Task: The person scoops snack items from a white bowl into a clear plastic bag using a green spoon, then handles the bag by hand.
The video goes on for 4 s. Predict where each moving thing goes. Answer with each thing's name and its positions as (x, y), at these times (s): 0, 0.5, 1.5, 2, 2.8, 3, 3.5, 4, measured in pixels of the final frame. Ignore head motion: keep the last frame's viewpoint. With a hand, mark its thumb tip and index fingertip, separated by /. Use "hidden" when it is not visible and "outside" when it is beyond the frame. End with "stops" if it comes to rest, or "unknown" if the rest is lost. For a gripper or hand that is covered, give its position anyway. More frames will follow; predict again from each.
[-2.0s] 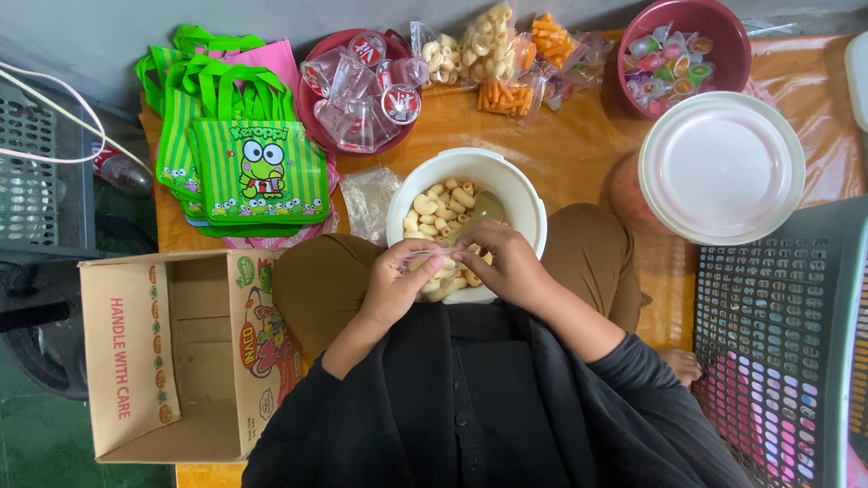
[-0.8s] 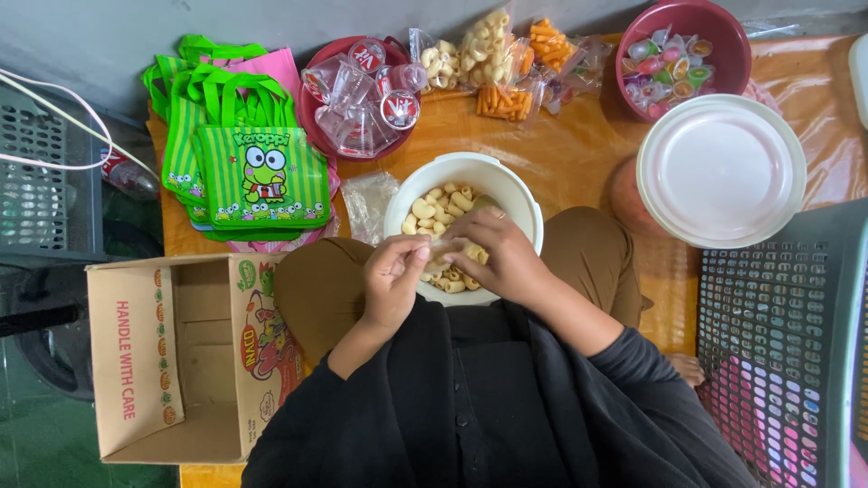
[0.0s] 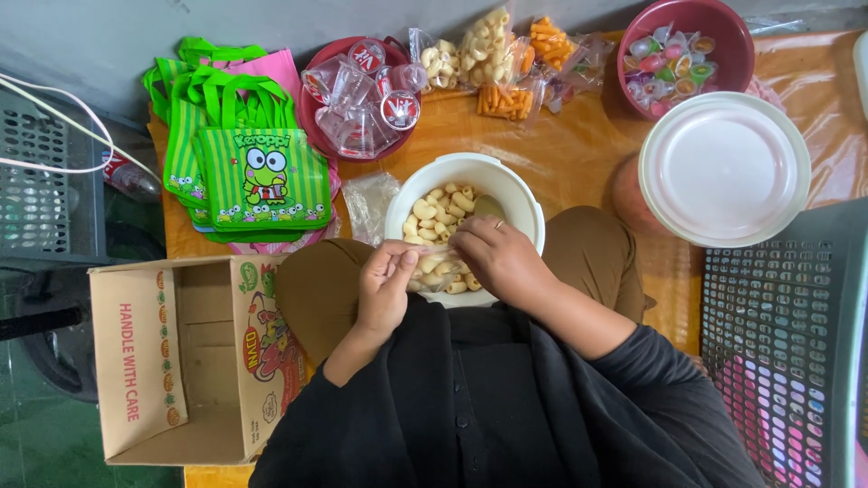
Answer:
clear plastic bag of pale snacks: (437, 270) (437, 281) (542, 27) stops
small clear plastic bag: hidden hidden hidden hidden hidden (379, 204) (362, 198) (389, 234)
left hand: (414, 254)/(424, 254) (401, 258)/(407, 254) (348, 288)/(316, 264) (390, 230)/(387, 230) (387, 239)/(389, 236) (382, 231)/(381, 224) (356, 206)/(335, 199) (409, 262)/(389, 263)
right hand: (456, 240)/(452, 241) (477, 259)/(488, 265) (565, 304)/(592, 273) (554, 319)/(599, 267) (549, 317)/(594, 264) (549, 317)/(596, 265) (542, 302)/(583, 246) (445, 271)/(457, 284)

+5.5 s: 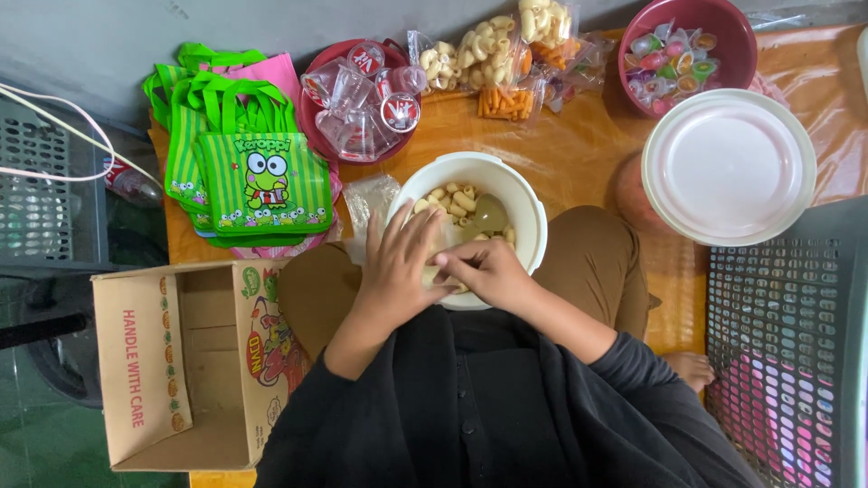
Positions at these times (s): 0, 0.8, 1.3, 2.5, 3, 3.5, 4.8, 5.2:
small clear plastic bag: (437, 247) (392, 247) (423, 238) stops
olive green spoon: (483, 224) (469, 217) (463, 214) (534, 225) (546, 215) (531, 234) (521, 227) (518, 242)
left hand: (461, 283)/(441, 211) (414, 265)/(382, 195) (451, 258)/(417, 205) (450, 246)/(419, 200) stops
right hand: (443, 261)/(433, 267) (474, 257)/(460, 235) (463, 242)/(458, 228) (612, 200)/(583, 216) (640, 212)/(595, 220) (576, 228)/(562, 234) (544, 236)/(543, 228) (565, 209)/(550, 225)

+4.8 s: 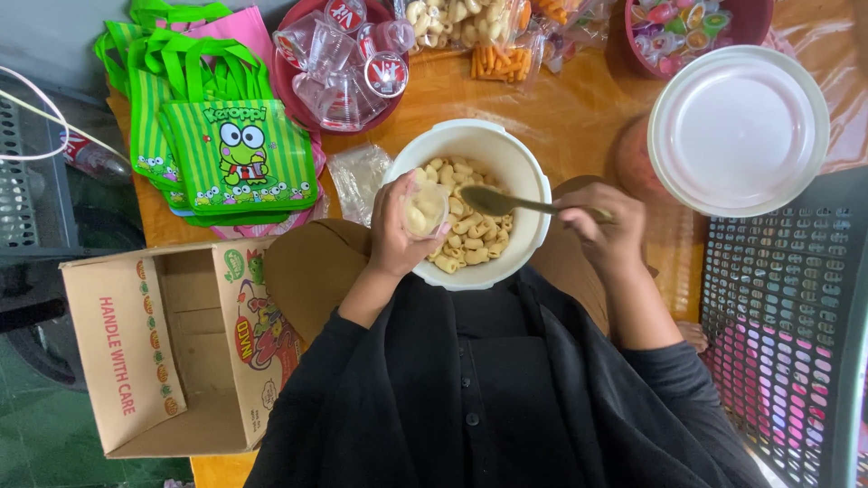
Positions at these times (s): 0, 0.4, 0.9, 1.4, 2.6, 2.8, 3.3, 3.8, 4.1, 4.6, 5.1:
olive green spoon: (532, 206) (524, 217) (513, 230) (545, 210) (506, 235) (544, 219) (539, 206) (498, 232) (503, 238) (563, 211) (539, 215)
left hand: (451, 226)/(413, 174) (449, 226)/(415, 175) (448, 224)/(412, 173) (449, 223)/(413, 173) (446, 220)/(412, 172) (448, 219)/(419, 174) (452, 219)/(418, 173) (445, 219)/(411, 173) (447, 219)/(414, 173) (455, 220)/(419, 170) (422, 203)/(421, 176)
right hand: (557, 216)/(554, 206) (576, 180)/(559, 198) (550, 201)/(537, 214) (630, 191)/(607, 203) (549, 203)/(541, 215) (622, 197)/(614, 207) (602, 243)/(574, 230) (517, 214)/(510, 223) (535, 215)/(523, 223) (663, 211)/(626, 222) (565, 217)/(561, 221)

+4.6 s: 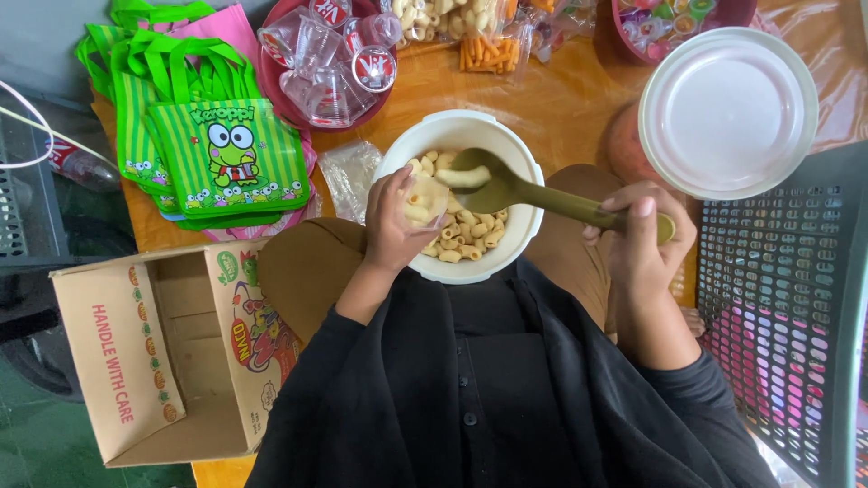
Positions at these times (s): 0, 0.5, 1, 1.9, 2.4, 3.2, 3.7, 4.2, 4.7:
olive green spoon: (556, 202) (531, 207) (508, 223) (519, 222) (545, 213) (506, 231) (554, 197) (511, 232) (499, 236)
left hand: (449, 215)/(410, 166) (414, 199)/(412, 172) (443, 229)/(393, 164) (455, 226)/(404, 166) (465, 234)/(410, 170) (463, 232)/(411, 172) (464, 231)/(412, 174) (431, 200)/(415, 174) (452, 224)/(405, 168)
right hand: (656, 199)/(619, 211) (557, 208)/(554, 213) (532, 218)/(532, 225) (566, 181)/(555, 194) (625, 234)/(600, 233) (530, 208)/(529, 220) (644, 223)/(614, 226) (525, 241)/(531, 235) (524, 216)/(521, 224)

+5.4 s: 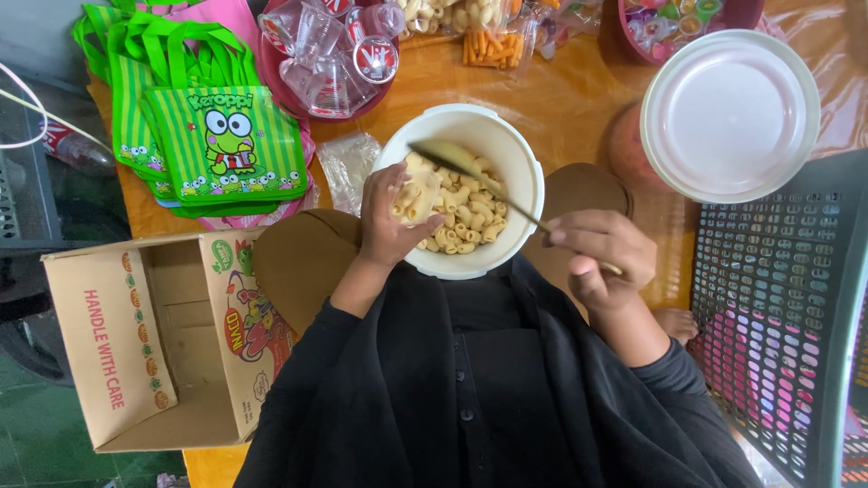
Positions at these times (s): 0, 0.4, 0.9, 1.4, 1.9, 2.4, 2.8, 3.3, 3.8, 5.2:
olive green spoon: (513, 206) (501, 221) (495, 225) (511, 225) (514, 207) (502, 232) (514, 223) (547, 189) (518, 221) (535, 199)
left hand: (447, 217)/(406, 166) (418, 190)/(420, 172) (444, 221)/(385, 162) (419, 198)/(379, 160) (443, 210)/(404, 167) (428, 198)/(405, 169) (446, 214)/(406, 167) (448, 219)/(400, 176) (419, 197)/(417, 179) (449, 216)/(403, 171)
right hand: (573, 270)/(553, 240) (520, 208)/(517, 210) (537, 197)/(525, 209) (567, 186)/(555, 200) (568, 262)/(553, 237) (505, 245)/(510, 241) (555, 188)/(549, 204) (637, 211)/(618, 215) (529, 232)/(538, 226) (589, 264)/(582, 237)

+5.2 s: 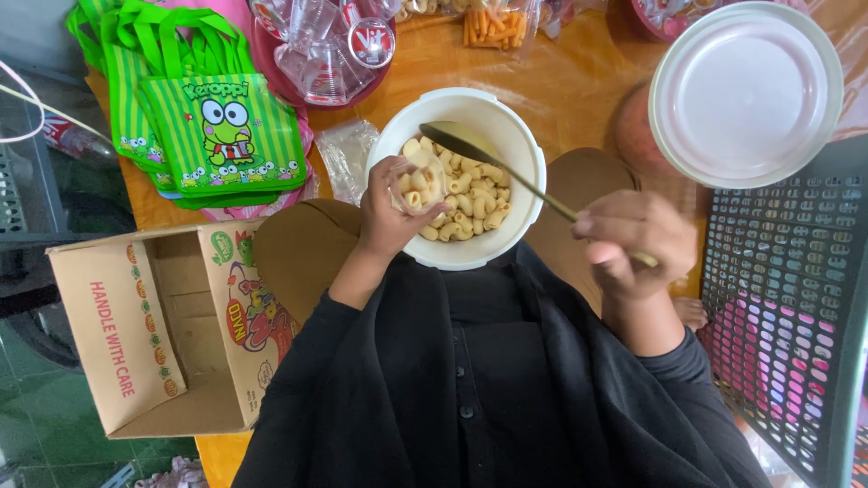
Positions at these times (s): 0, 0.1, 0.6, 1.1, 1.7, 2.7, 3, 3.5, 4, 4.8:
olive green spoon: (532, 188) (547, 184) (480, 229) (508, 216) (522, 203) (487, 224) (481, 229) (510, 211) (558, 168) (492, 179)
left hand: (447, 206)/(398, 160) (446, 204)/(400, 159) (444, 205)/(406, 163) (440, 197)/(409, 168) (448, 209)/(409, 166) (440, 199)/(411, 160) (442, 201)/(412, 159) (430, 191)/(407, 160) (441, 203)/(407, 160) (446, 209)/(411, 161)
right hand: (588, 257)/(582, 228) (598, 232)/(592, 211) (479, 239)/(485, 238) (549, 176)/(544, 192) (580, 260)/(571, 234) (491, 240)/(491, 236) (486, 241)/(490, 238) (557, 170)/(553, 182) (662, 178)/(634, 188) (504, 211)/(504, 198)

